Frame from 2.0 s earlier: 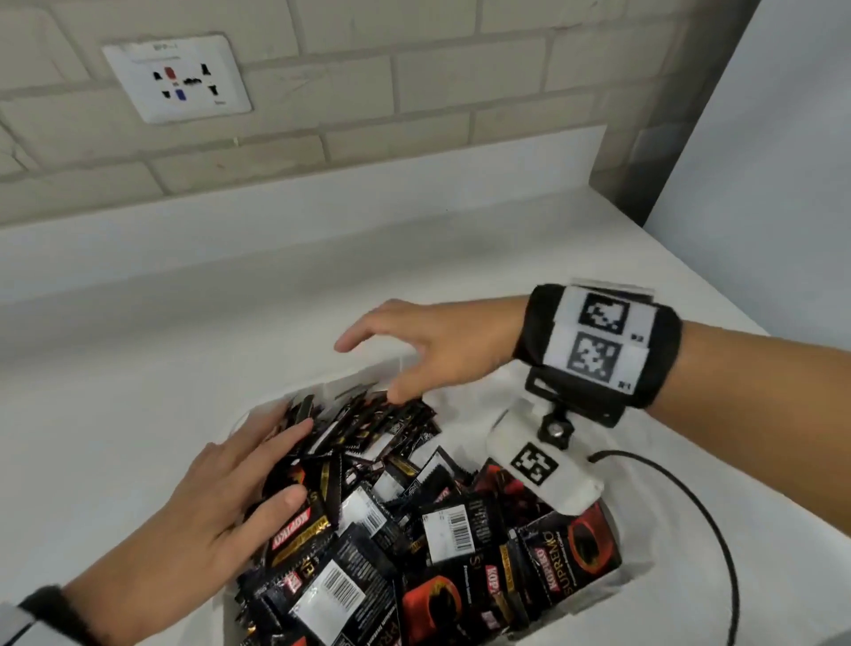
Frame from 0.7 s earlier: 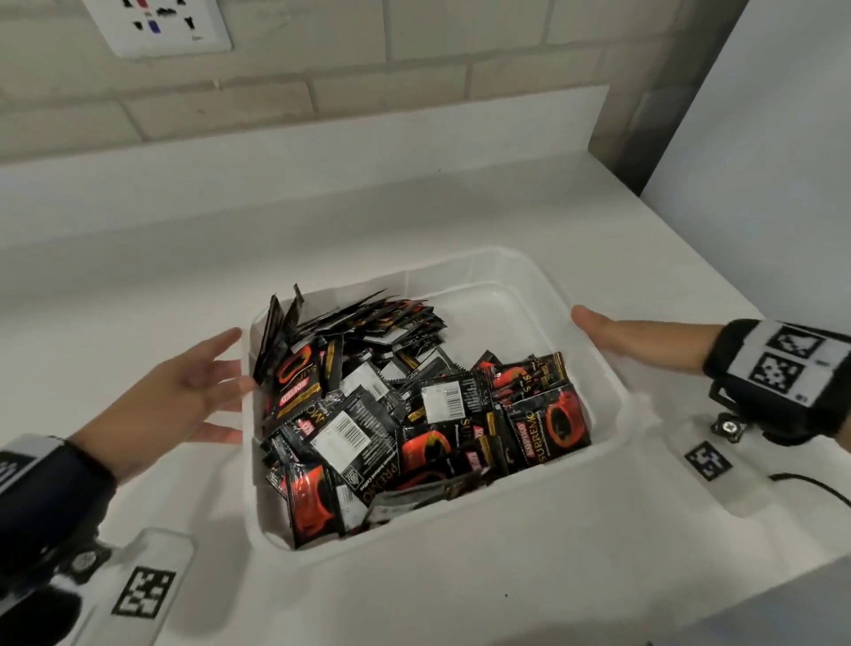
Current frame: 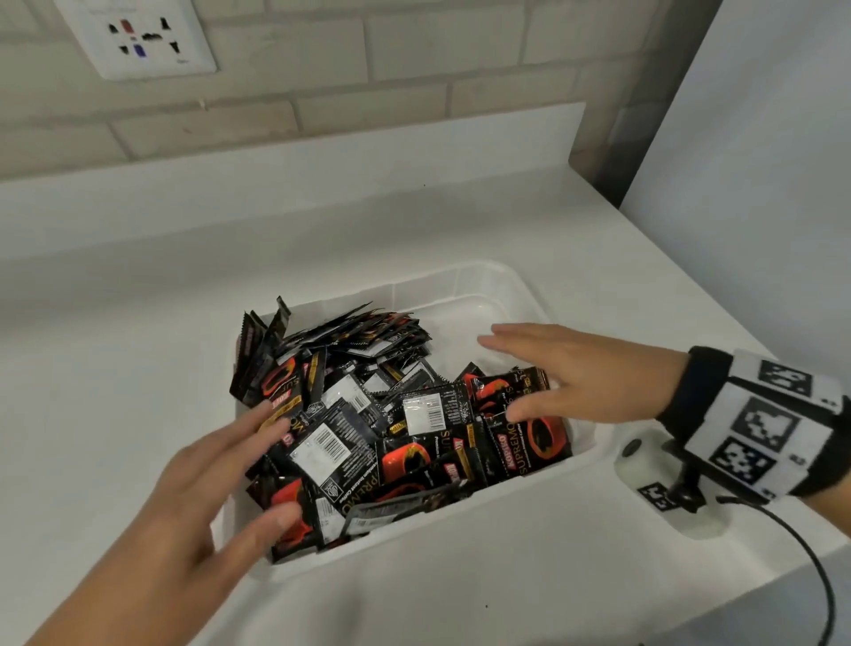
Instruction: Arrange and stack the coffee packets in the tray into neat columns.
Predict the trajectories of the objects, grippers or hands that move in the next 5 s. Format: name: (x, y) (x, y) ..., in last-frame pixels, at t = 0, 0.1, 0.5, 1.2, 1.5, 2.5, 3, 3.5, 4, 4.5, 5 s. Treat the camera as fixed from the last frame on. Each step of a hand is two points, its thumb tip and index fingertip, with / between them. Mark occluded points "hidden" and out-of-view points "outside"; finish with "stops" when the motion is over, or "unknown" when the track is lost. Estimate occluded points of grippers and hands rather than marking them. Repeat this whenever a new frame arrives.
bunch of black coffee packets: (532, 437) (532, 437) (532, 437) (532, 437) (528, 433) (516, 421) (488, 298) (369, 299) (358, 321) (364, 315) (314, 291)
black Kopiko coffee packet: hidden hidden hidden hidden hidden hidden (528, 295) (403, 312) (401, 321) (433, 318) (471, 268)
black Kopiko coffee packet: hidden hidden hidden hidden hidden hidden hidden hidden hidden (395, 372) (346, 345)
left hand: (300, 521)/(314, 409) (332, 562)/(329, 430) (332, 559)/(316, 427) (295, 377)/(265, 299) (279, 380)/(265, 294) (385, 508)/(376, 351) (383, 407)/(378, 280) (383, 291)/(388, 263) (379, 322)/(384, 283) (393, 325)/(384, 277) (331, 300)/(316, 266)
right hand: (501, 413)/(473, 334) (489, 407)/(468, 353) (449, 321)/(438, 309) (335, 294)/(363, 321) (371, 289)/(374, 287) (516, 438)/(470, 387) (501, 337)/(483, 269) (378, 332)/(404, 269) (382, 334)/(403, 315) (416, 302)/(418, 280) (467, 254)/(463, 248)

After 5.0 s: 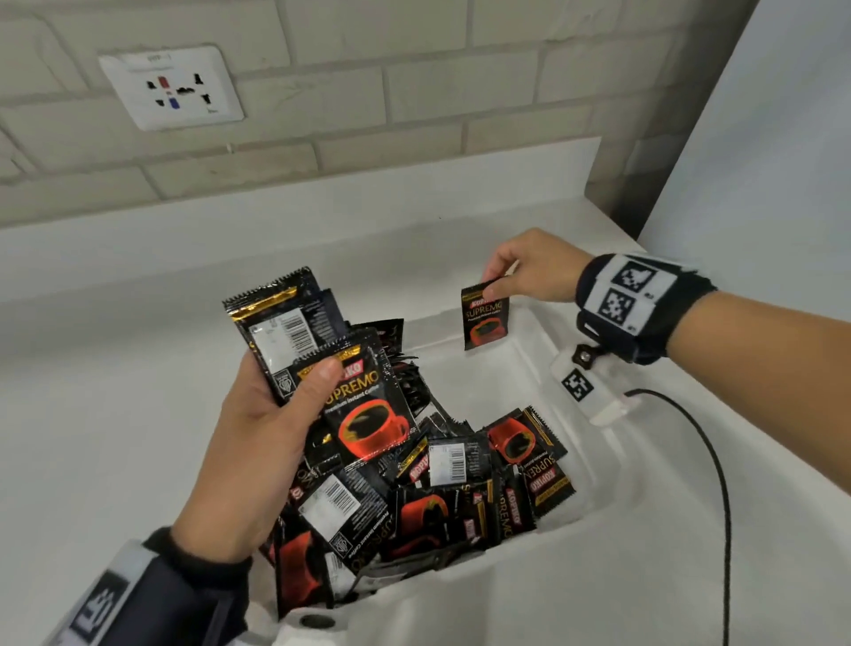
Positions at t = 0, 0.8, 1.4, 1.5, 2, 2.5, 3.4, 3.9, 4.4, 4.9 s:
bunch of black coffee packets: (323, 370) (322, 364) (340, 366) (358, 364) (338, 358) (339, 372) (404, 372) (405, 372) (394, 378) (387, 385)
black Kopiko coffee packet: (485, 316) (468, 320) (465, 325) (465, 325) (465, 325) (465, 325) hidden hidden hidden hidden
black Kopiko coffee packet: (356, 406) (358, 396) (373, 404) (391, 398) (448, 327) (470, 325) (477, 345) stops
left hand: (344, 355)/(329, 320) (336, 397)/(330, 332) (365, 362)/(356, 321) (377, 366)/(371, 316) (354, 349)/(362, 318) (361, 360)/(358, 326) (428, 369)/(418, 327) (377, 336)/(407, 329) (359, 326)/(402, 330) (383, 339)/(391, 327)
right hand: (482, 293)/(478, 287) (464, 305)/(467, 293) (432, 281)/(435, 261) (406, 340)/(411, 321) (459, 299)/(463, 285) (478, 309)/(478, 300) (377, 320)/(383, 295) (409, 337)/(397, 292) (411, 352)/(415, 361) (407, 320)/(397, 298)

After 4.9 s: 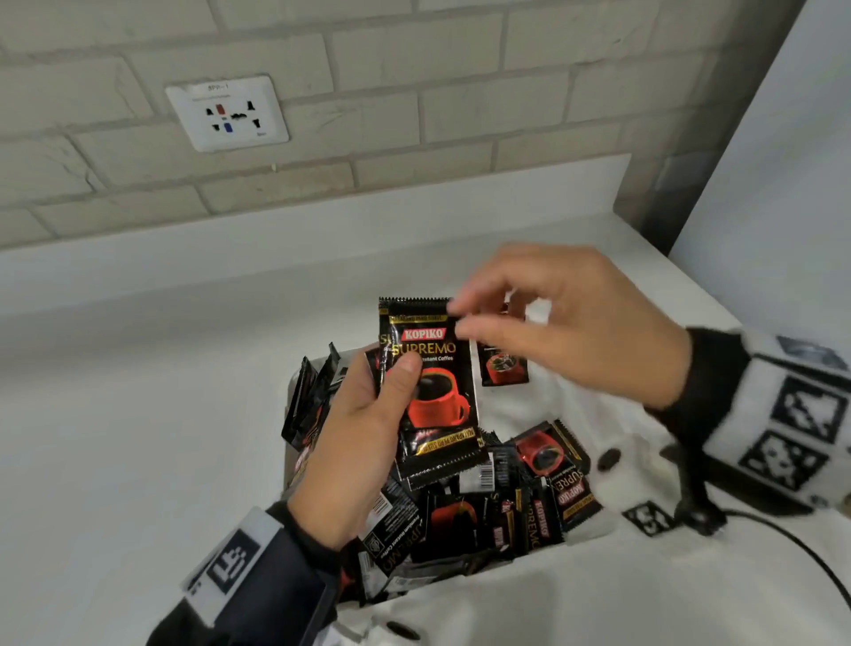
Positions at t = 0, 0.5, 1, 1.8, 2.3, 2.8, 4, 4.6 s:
bunch of black coffee packets: (428, 389) (433, 429) (436, 428) (393, 425) (395, 423) (396, 393) (424, 386) (414, 377)
pair of black coffee packets: (429, 376) (465, 353) (467, 364) (517, 352) (510, 346) (504, 337) stops
black Kopiko coffee packet: hidden hidden hidden (392, 420) (393, 418) (398, 391) (435, 363) (438, 330)
left hand: (421, 347)/(426, 336) (412, 363)/(433, 353) (423, 367)/(435, 352) (379, 375)/(396, 358) (398, 390)/(402, 363) (387, 348)/(374, 322) (382, 345)/(407, 347) (371, 358)/(394, 343)
right hand: (447, 329)/(437, 309) (466, 324)/(457, 314) (458, 339)/(447, 305) (498, 334)/(504, 316) (491, 330)/(503, 304) (434, 351)/(457, 338) (471, 363)/(460, 348) (475, 300)/(472, 308)

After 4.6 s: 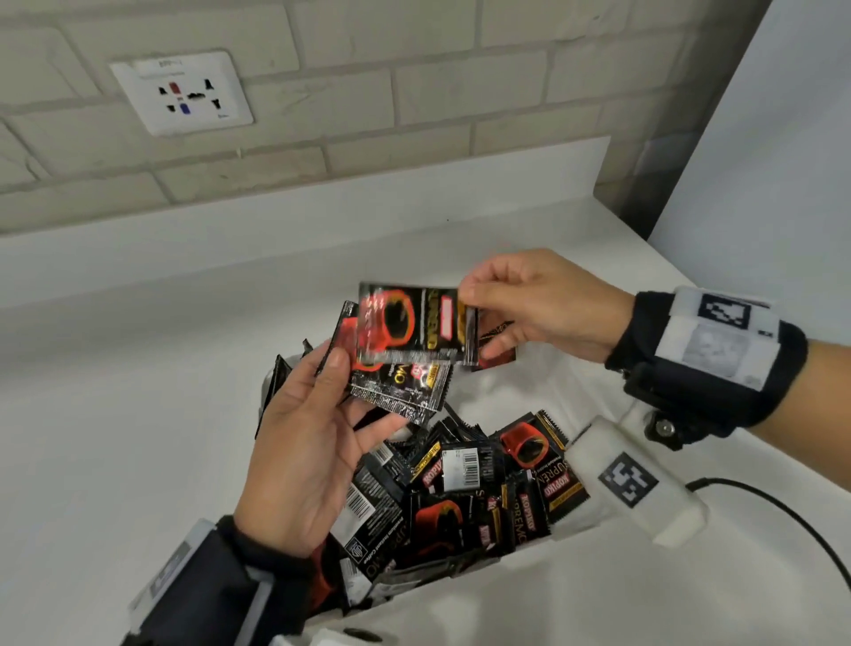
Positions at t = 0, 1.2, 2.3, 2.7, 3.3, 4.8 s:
bunch of black coffee packets: (392, 376) (347, 347) (404, 345) (443, 319) (455, 313) (505, 356)
black Kopiko coffee packet: (418, 324) (496, 342) (500, 352) hidden hidden hidden
black Kopiko coffee packet: hidden (343, 340) (498, 296) (500, 344) (501, 346) hidden
left hand: (345, 357)/(371, 340) (321, 368)/(317, 374) (402, 364)/(406, 345) (423, 323)/(429, 318) (440, 328)/(438, 322) (507, 369)/(498, 354)
right hand: (455, 292)/(453, 301) (489, 301)/(476, 277) (509, 272)/(508, 276) (501, 317)/(498, 313) (505, 307)/(498, 292) (488, 322)/(486, 300)

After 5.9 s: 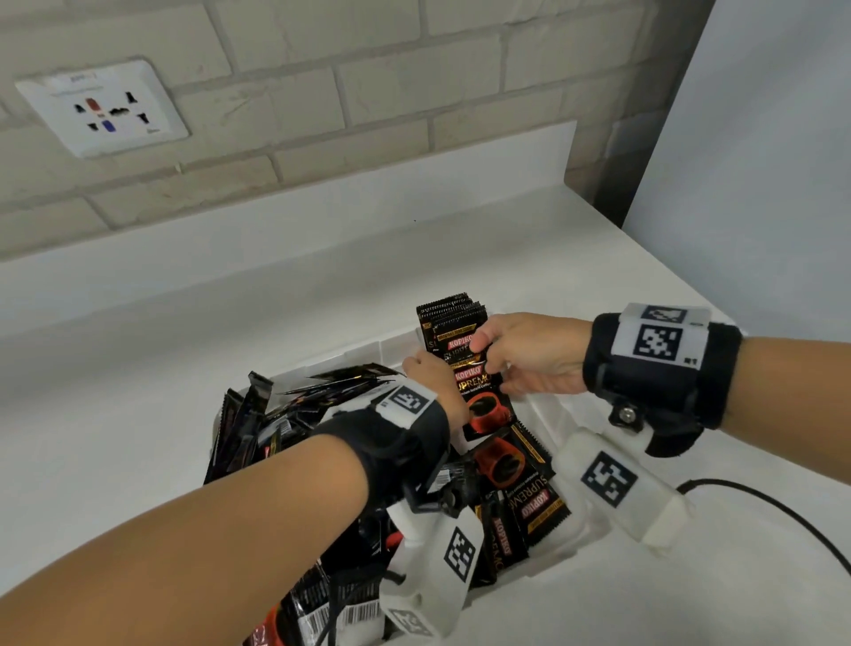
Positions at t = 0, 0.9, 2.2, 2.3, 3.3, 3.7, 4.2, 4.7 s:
bunch of black coffee packets: (476, 393) (471, 373) (454, 388) (454, 388) (454, 388) (454, 388) hidden hidden
handful of black coffee packets: hidden hidden (348, 411) (348, 408) (350, 374) (270, 281) (341, 434) (355, 446)
black Kopiko coffee packet: hidden hidden hidden hidden hidden (249, 298) (367, 450) (417, 449)
left hand: (460, 394)/(432, 359) (450, 370)/(422, 343) (362, 432)/(354, 380) (360, 447)/(356, 381) (337, 368)/(345, 364) (280, 269)/(299, 247) (367, 428)/(349, 392) (363, 471)/(357, 405)
right hand: (491, 370)/(467, 356) (498, 369)/(462, 355) (446, 391)/(430, 385) (411, 397)/(397, 391) (526, 383)/(504, 347) (541, 413)/(494, 347) (353, 459)/(360, 348) (411, 458)/(411, 433)

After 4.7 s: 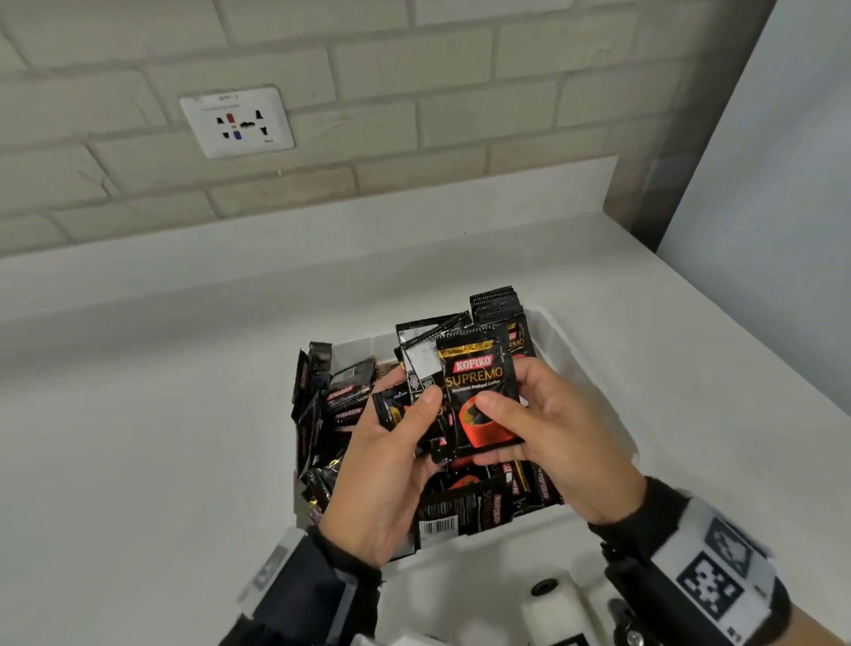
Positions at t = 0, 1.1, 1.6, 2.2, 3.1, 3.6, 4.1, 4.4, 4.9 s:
handful of black coffee packets: (432, 380) (398, 376) (420, 374) (413, 379) (405, 377) (397, 399) (421, 380) (412, 371) (384, 367)
black Kopiko coffee packet: (479, 390) (519, 357) (512, 352) (515, 354) (510, 358) stops
black Kopiko coffee packet: hidden (405, 374) (428, 372) (426, 376) (460, 381) (476, 308) (456, 368) (444, 366) (455, 367)
left hand: (441, 394)/(433, 353) (390, 383)/(379, 350) (413, 383)/(411, 360) (408, 385)/(403, 357) (436, 380)/(421, 343) (405, 370)/(411, 359) (442, 380)/(446, 352) (437, 376)/(414, 336) (421, 366)/(407, 336)
right hand: (475, 395)/(474, 378) (526, 338)/(523, 329) (518, 328)/(518, 322) (506, 305)/(503, 292) (458, 381)/(443, 361) (470, 319)/(471, 291) (481, 358)/(451, 363) (487, 321)/(478, 314) (461, 387)/(471, 339)

